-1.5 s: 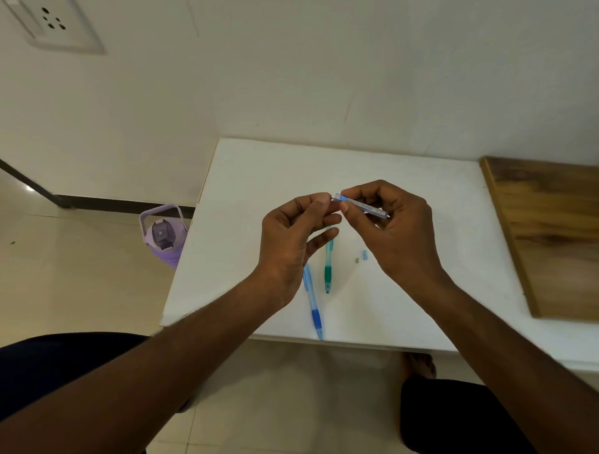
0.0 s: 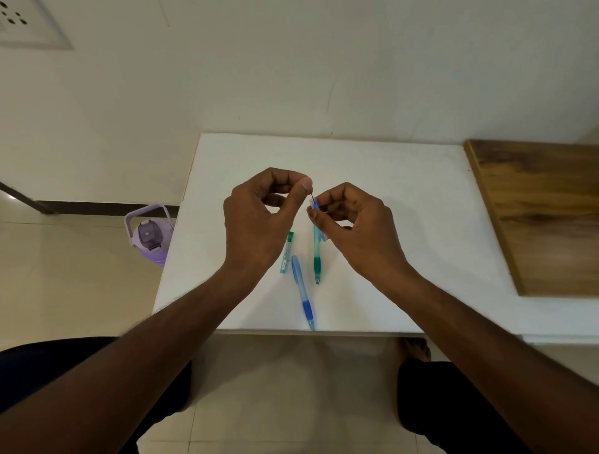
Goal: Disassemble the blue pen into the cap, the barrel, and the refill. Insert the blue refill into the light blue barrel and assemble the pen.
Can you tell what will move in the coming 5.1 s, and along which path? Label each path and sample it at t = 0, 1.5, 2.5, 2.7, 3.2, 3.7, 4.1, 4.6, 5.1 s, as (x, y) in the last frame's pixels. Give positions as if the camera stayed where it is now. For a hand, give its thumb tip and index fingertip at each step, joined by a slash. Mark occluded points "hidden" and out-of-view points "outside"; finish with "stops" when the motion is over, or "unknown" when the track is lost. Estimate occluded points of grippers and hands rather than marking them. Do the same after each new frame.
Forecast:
blue mechanical pencil: (302, 291) (302, 291) (295, 292) (305, 260) (316, 224) (318, 225) (316, 213) (311, 217) (314, 211)
blue lead case: (320, 219) (383, 248) stops
tiny gray eraser plug: (347, 250) (347, 250) (347, 250) (347, 250) (347, 250) (347, 250) (347, 250) (347, 250) (335, 189)
thin pencil lead refill: (312, 197) (315, 208) (336, 204) (340, 194) hidden hidden hidden hidden hidden
left hand: (301, 178)/(300, 179) (311, 193)/(307, 202) (313, 280)/(284, 272) (312, 245)/(297, 253) (323, 227)/(313, 220) (323, 227)/(312, 221) (316, 215)/(309, 198) (320, 212)/(312, 171) (321, 207)/(326, 184)
right hand: (311, 205)/(319, 203) (332, 208)/(331, 215) (329, 213)/(330, 216) (331, 201)/(331, 208) (348, 178)/(347, 183) (343, 184)/(344, 189) (343, 200)/(342, 196) (346, 246)/(350, 246) (345, 189)/(339, 193)

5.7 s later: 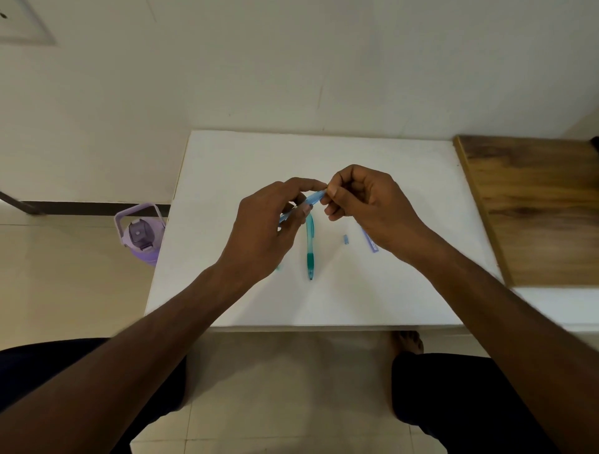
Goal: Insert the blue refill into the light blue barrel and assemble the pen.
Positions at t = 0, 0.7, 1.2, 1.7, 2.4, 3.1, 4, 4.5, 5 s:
blue mechanical pencil: (300, 207) (299, 209) (292, 205) (308, 209) (311, 213) (338, 219) (333, 254) stops
blue lead case: (370, 239) (370, 239) (370, 239) (370, 239) (370, 239) (370, 239) (370, 239) (368, 236) (321, 222)
small light blue pencil cap: (345, 240) (345, 240) (335, 217) (323, 192) (319, 203) (328, 182) hidden hidden hidden
tiny gray eraser plug: (327, 191) (323, 191) (310, 183) hidden hidden hidden hidden hidden hidden
small blue lead case cap: hidden hidden hidden hidden hidden (268, 246) (275, 236) (287, 225) (302, 213)
left hand: (309, 202)/(316, 186) (307, 203)/(314, 185) (297, 196)/(305, 176) (312, 202)/(310, 200) (317, 211)/(314, 208) (303, 201)/(292, 202) (276, 241)/(268, 235) (298, 215)/(296, 212) (297, 200)/(297, 197)
right hand: (334, 189)/(330, 194) (338, 200)/(347, 208) (341, 230)/(341, 224) (331, 187)/(325, 181) (323, 199)/(319, 201) (322, 223)/(324, 193) (342, 208)/(359, 205) (354, 224)/(371, 228) (302, 216)/(313, 213)

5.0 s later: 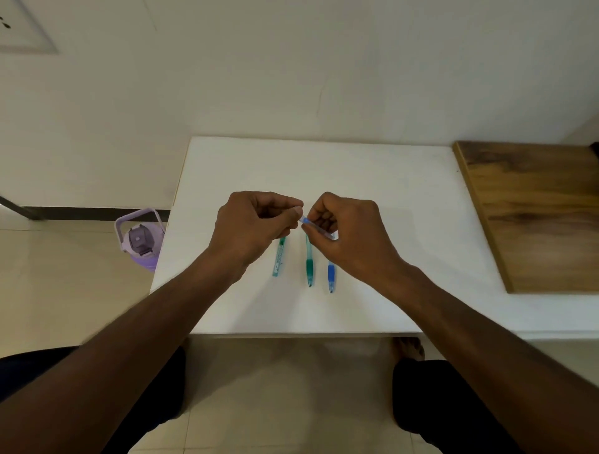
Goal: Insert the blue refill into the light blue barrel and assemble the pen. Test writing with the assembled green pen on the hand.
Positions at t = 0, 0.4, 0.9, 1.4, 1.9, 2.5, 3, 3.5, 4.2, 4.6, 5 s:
green mechanical pencil: (309, 253) (309, 253) (309, 253) (309, 253) (309, 253) (309, 253) (309, 253) (310, 248) (327, 175) (314, 205) (312, 187)
blue lead case: (320, 230) (323, 231) (325, 231) (325, 234) (364, 240) stops
green lead case: (279, 256) (279, 256) (279, 256) (279, 256) (279, 256) (306, 233) (380, 238) (379, 245) hidden hidden hidden
small blue lead case cap: (301, 219) (305, 222) (307, 220) (308, 227) (358, 224) stops
left hand: (297, 207)/(297, 203) (299, 213)/(299, 208) (299, 214)/(298, 214) (305, 226)/(304, 210) (288, 251)/(265, 246) (314, 233)/(291, 239) (320, 261)/(286, 266) (311, 258)/(297, 264) (282, 228)/(273, 229) (278, 216)/(268, 219) (297, 267)/(278, 215)
right hand: (301, 223)/(313, 219) (302, 224)/(313, 221) (303, 224)/(316, 221) (307, 230)/(310, 221) (359, 228)/(370, 228) (297, 220)/(305, 226) (372, 229)/(386, 228) (367, 233)/(383, 237) (318, 164)/(298, 166) (328, 156)/(334, 203) (332, 129)/(332, 183)

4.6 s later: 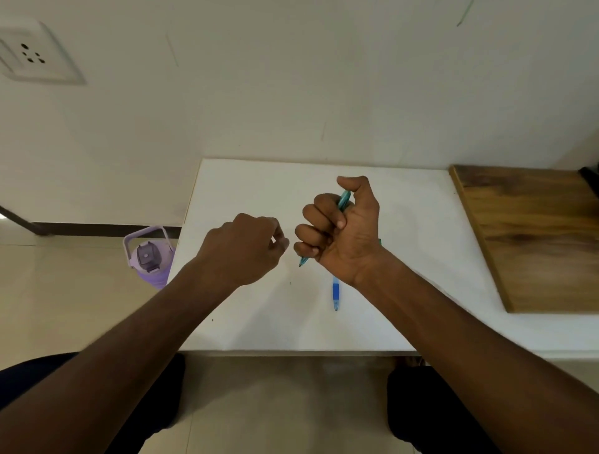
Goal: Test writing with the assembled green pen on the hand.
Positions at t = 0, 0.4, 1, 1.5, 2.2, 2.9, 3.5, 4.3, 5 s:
green mechanical pencil: (326, 227) (324, 210) (327, 219) (327, 223) (315, 239) (271, 212) (282, 216) (274, 219) (286, 221)
left hand: (287, 236)/(277, 239) (304, 285)/(286, 234) (307, 280)/(288, 237) (306, 280)/(288, 238) (310, 215)/(309, 214) (244, 163)/(253, 209) (263, 165)/(267, 212) (257, 167)/(258, 212) (277, 170)/(274, 216)
right hand: (336, 181)/(342, 225) (340, 157)/(340, 206) (334, 161)/(342, 212) (331, 169)/(340, 213) (328, 191)/(302, 220) (259, 291)/(282, 247) (255, 287)/(279, 258) (260, 289)/(278, 244) (259, 285)/(273, 236)

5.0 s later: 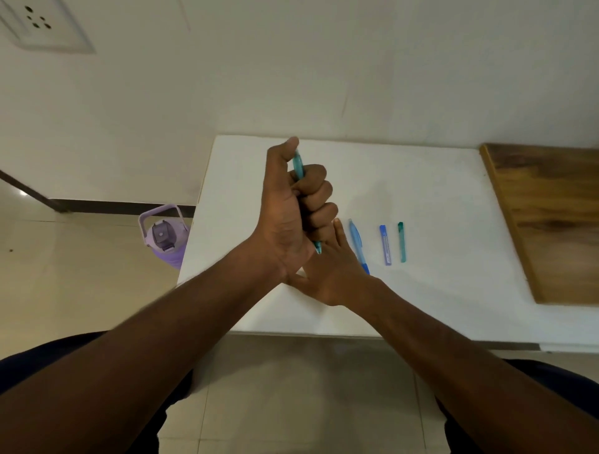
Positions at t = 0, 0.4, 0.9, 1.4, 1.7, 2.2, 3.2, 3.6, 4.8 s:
green mechanical pencil: (307, 202) (295, 194) (297, 194) (293, 190) (294, 193) (295, 196) (297, 196) (296, 196) (280, 187)
left hand: (297, 146)/(292, 197) (275, 136)/(275, 187) (276, 135)/(277, 188) (272, 131)/(273, 186) (272, 131)/(273, 186) (275, 133)/(280, 191) (282, 137)/(278, 190) (277, 131)/(278, 190) (259, 129)/(265, 179)
right hand: (274, 268)/(289, 217) (276, 269)/(288, 217) (287, 275)/(292, 228) (285, 275)/(291, 230) (285, 276)/(292, 232) (284, 274)/(291, 231) (283, 274)/(291, 230) (281, 275)/(290, 231) (324, 252)/(298, 235)

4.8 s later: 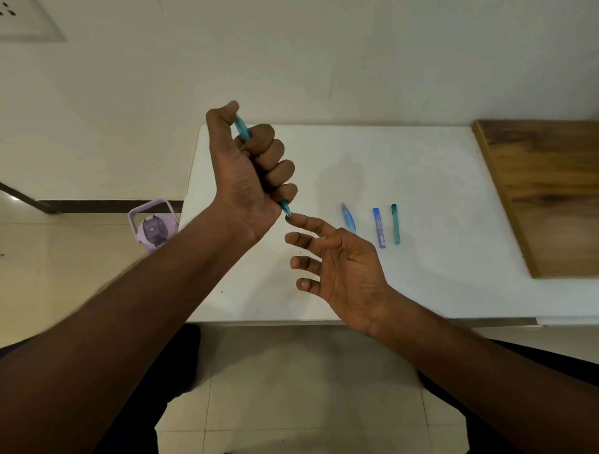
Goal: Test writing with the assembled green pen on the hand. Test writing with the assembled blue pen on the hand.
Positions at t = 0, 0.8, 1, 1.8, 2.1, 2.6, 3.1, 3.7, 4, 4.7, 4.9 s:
blue mechanical pencil: (350, 223) (350, 223) (350, 223) (359, 237) (355, 235) (339, 208) (310, 159) (286, 183) (283, 181) (288, 181) (288, 179)
green mechanical pencil: (262, 167) (309, 217) (310, 225) (317, 240) stops
left hand: (239, 110)/(248, 161) (319, 191)/(319, 197) (324, 202)/(315, 208) (326, 218)/(308, 226) (327, 200)/(310, 209) (324, 164)/(341, 183) (308, 141)/(322, 146) (263, 129)/(268, 172) (262, 125)/(264, 169) (269, 123)/(268, 167) (268, 121)/(271, 169)
right hand: (315, 236)/(287, 220) (383, 165)/(369, 171) (386, 163)/(370, 172) (348, 239)/(372, 234) (346, 242)/(365, 239) (327, 202)/(328, 214) (325, 193)/(337, 219) (329, 222)/(335, 211) (326, 222)/(335, 210) (326, 222)/(333, 210) (332, 216)/(335, 197)

